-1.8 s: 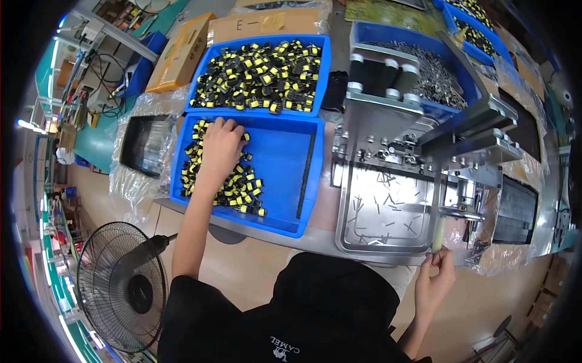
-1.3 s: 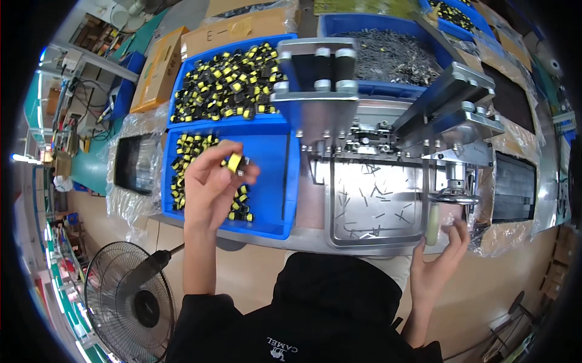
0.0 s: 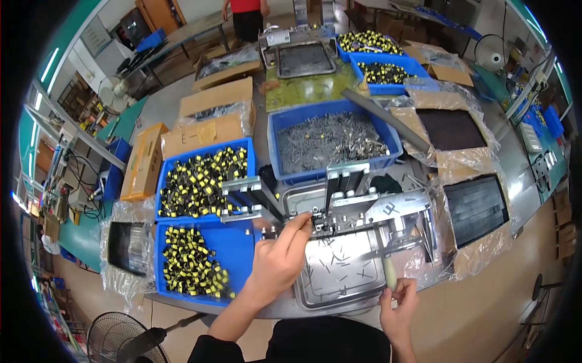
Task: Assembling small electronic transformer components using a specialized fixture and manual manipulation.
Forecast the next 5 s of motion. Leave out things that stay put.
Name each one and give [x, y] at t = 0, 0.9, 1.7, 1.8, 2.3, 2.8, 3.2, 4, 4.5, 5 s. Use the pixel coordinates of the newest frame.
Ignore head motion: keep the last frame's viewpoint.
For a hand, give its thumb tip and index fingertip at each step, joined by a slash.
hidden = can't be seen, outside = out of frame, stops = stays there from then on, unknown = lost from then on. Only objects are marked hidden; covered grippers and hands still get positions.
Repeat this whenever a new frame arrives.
right hand: [386, 290]/[395, 290] [411, 278]/[416, 280] [419, 276]/[424, 279] [414, 275]/[418, 276] [406, 273]/[409, 276] [394, 281]/[402, 283] [391, 283]/[403, 285] [388, 292]/[395, 285] [418, 255]/[426, 242] [422, 253]/[431, 245]

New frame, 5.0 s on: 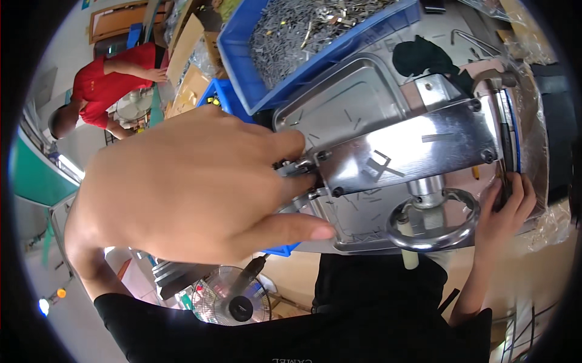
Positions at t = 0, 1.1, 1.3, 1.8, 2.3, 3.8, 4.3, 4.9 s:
metal tweezers: [500, 168] [500, 168] [500, 168] [500, 168] [500, 168] [520, 170] [523, 188] [385, 203]
left hand: [300, 231]/[281, 188] [287, 189]/[274, 173] [292, 186]/[272, 173] [300, 194]/[280, 181] [301, 202]/[289, 175] [296, 219]/[287, 180] [282, 192]/[266, 182] [229, 205]/[244, 195]
right hand: [500, 181]/[513, 170] [503, 172]/[516, 163] [504, 172]/[517, 163] [504, 174]/[516, 164] [504, 174]/[516, 163] [508, 200]/[518, 187] [515, 210]/[527, 185] [434, 186]/[407, 162]

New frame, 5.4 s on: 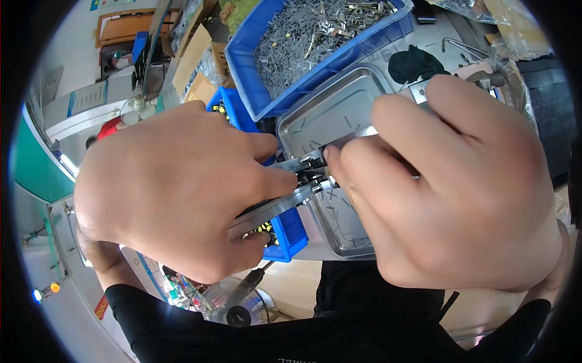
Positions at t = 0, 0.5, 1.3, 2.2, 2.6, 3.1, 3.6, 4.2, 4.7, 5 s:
metal tweezers: [348, 178] [326, 174] [370, 180] [338, 179] [369, 178] [425, 180] [523, 132] hidden hidden hidden
gray E-shaped ferrite core: hidden hidden hidden hidden [313, 170] [377, 152] [373, 153] [373, 153] hidden hidden
left hand: [234, 234]/[266, 196] [209, 246]/[238, 204] [224, 212]/[243, 189] [228, 205]/[258, 192] [232, 192]/[250, 186] [277, 175]/[281, 173] [262, 169]/[283, 167] [122, 251]/[123, 202] [277, 210]/[268, 192] [290, 202]/[283, 189]
right hand: [407, 182]/[394, 164] [417, 205]/[399, 188] [418, 185]/[377, 169] [389, 181]/[369, 160] [385, 191]/[352, 173] [477, 195]/[465, 185] [540, 183]/[540, 155] [488, 189]/[495, 176] [439, 248]/[451, 255] [437, 256]/[452, 269]

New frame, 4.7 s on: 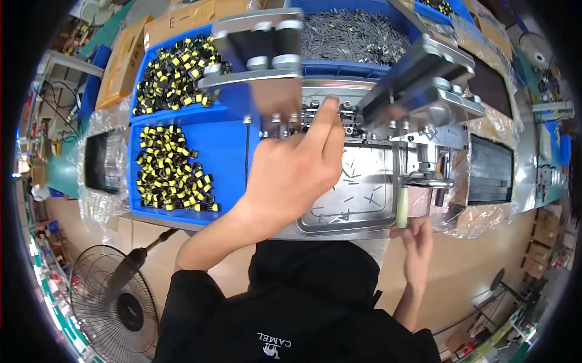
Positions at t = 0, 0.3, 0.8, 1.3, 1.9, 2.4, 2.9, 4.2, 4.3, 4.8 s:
yellow and black transformer bobbin: hidden hidden hidden hidden hidden [320, 200] [312, 202] [247, 203] [274, 211] [320, 221]
left hand: [315, 148]/[327, 124] [322, 148]/[332, 130] [316, 152]/[331, 127] [310, 148]/[323, 127] [302, 132]/[332, 89] [307, 198]/[319, 183] [295, 204]/[304, 192] [237, 203]/[244, 189] [260, 213]/[268, 199] [316, 230]/[318, 219]
right hand: [404, 226]/[412, 233] [407, 229]/[418, 239] [439, 232]/[443, 243] [394, 225]/[402, 234] [387, 228]/[395, 231] [393, 224]/[404, 218] [415, 229]/[430, 225] [312, 169]/[320, 150] [337, 190]/[333, 166] [294, 187]/[279, 176]

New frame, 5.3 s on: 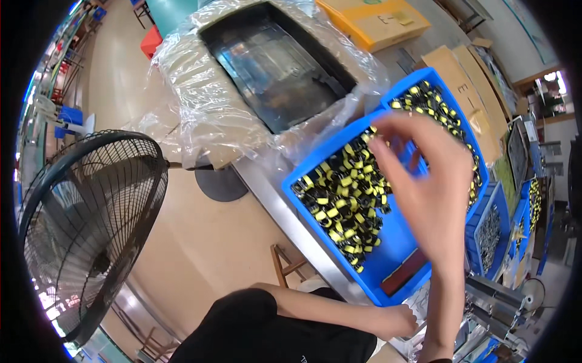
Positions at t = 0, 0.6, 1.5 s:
left hand: [392, 332]/[403, 326] [405, 348]/[414, 335] [398, 334]/[403, 328]
right hand: [378, 144]/[379, 127] [299, 75]/[306, 69] [306, 87]/[304, 79]

